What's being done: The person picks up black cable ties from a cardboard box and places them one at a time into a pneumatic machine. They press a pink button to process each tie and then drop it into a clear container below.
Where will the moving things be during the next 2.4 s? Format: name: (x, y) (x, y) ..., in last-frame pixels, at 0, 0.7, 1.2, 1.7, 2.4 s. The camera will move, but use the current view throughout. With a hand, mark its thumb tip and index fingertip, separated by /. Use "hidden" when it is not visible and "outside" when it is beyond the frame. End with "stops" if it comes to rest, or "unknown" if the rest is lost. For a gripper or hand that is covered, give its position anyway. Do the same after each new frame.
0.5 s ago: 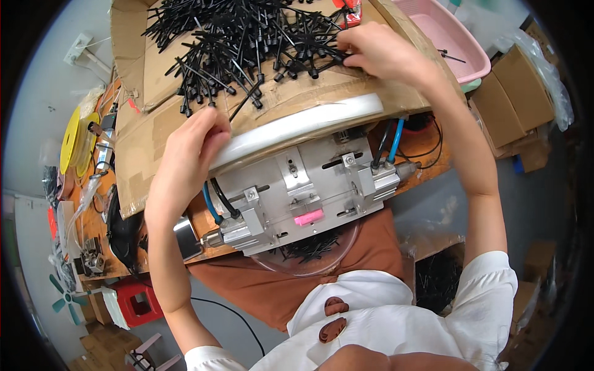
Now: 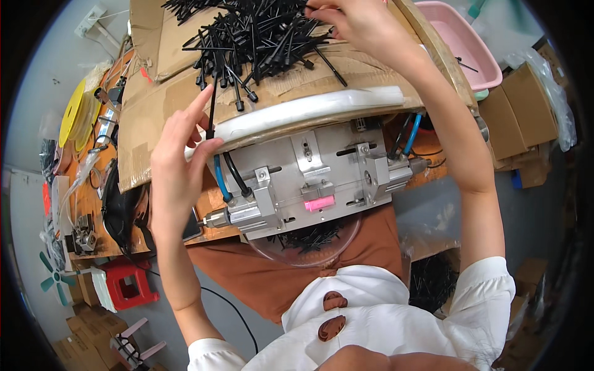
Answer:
black cable tie: (213, 108) (316, 189) hidden hidden hidden
black cable tie: hidden (427, 65) (326, 202) (319, 192) hidden
left hand: (217, 147)/(214, 92) (323, 231)/(322, 198) (236, 101)/(231, 84) (228, 123)/(227, 112) (205, 95)/(221, 44)
right hand: (316, 14)/(311, 9) (435, 97)/(424, 77) (331, 237)/(330, 204) (331, 220)/(321, 189) outside

